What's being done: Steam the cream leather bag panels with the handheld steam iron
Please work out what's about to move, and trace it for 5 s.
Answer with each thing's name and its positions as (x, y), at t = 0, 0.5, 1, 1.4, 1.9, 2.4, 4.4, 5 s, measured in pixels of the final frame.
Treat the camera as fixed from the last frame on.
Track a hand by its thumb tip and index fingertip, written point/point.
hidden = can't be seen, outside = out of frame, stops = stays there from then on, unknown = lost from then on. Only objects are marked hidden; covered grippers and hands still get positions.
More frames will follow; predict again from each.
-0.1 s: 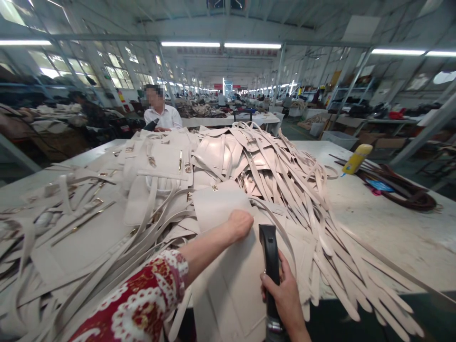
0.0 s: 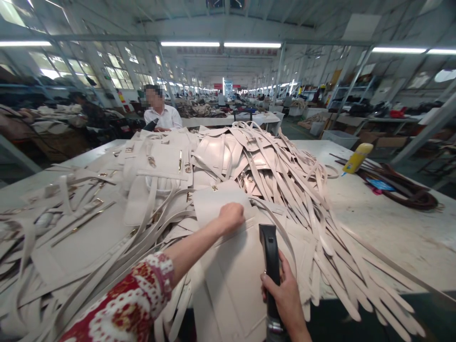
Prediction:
black handheld steam iron: (271, 266) (265, 251) (261, 245) (224, 257) (252, 263) (240, 310) hidden (296, 264)
cream leather panel with pocket and flap: (232, 261) (234, 260) (236, 257) (236, 247) (230, 242) (231, 253) (117, 113) (132, 153)
left hand: (240, 216)/(241, 218) (202, 241)/(205, 232) (202, 237)/(201, 237) (201, 235)/(201, 238) (199, 203)/(198, 202) (193, 296)/(194, 289) (92, 104)/(85, 101) (236, 277)/(249, 253)
right hand: (262, 270)/(277, 250) (262, 254)/(262, 235) (252, 251)/(259, 239) (222, 277)/(226, 245) (246, 284)/(250, 248) outside/(242, 291) unknown

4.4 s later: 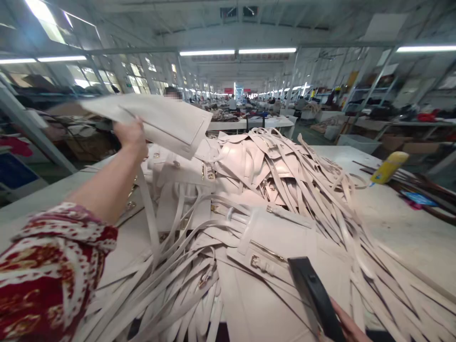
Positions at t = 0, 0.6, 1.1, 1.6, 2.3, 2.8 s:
black handheld steam iron: hidden (342, 285) (333, 231) (336, 330) (359, 292) hidden
cream leather panel with pocket and flap: (153, 122) (163, 159) stops
cream leather panel with buckles and zipper: (281, 252) (277, 254) (279, 257) (283, 258) (271, 276) (276, 288)
left hand: (143, 116)/(136, 113) (273, 293)/(285, 268) (289, 310)/(295, 278) (280, 306)/(290, 269) (293, 324)/(293, 323) outside/(298, 325)

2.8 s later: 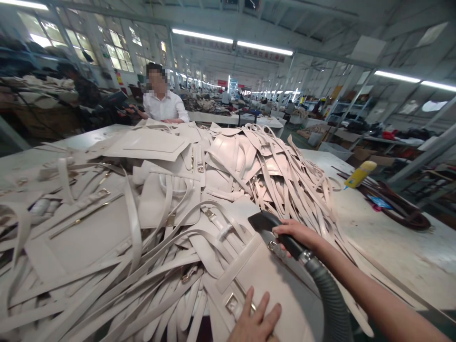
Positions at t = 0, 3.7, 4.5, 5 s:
black handheld steam iron: hidden outside (295, 300) (309, 268)
cream leather panel with buckles and zipper: (260, 280) (257, 274) (242, 270) (236, 272)
left hand: (269, 332)/(278, 314) (223, 290)/(229, 277) (225, 284)/(224, 273) (229, 300)/(219, 285)

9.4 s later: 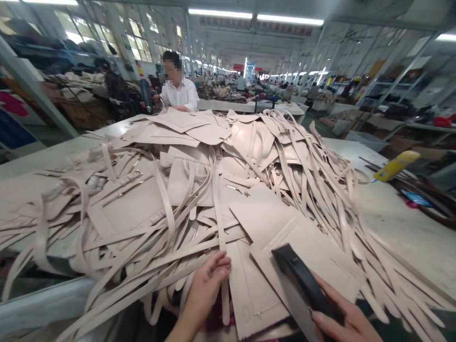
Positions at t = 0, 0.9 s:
left hand: (223, 266)/(222, 252) (260, 253)/(257, 251)

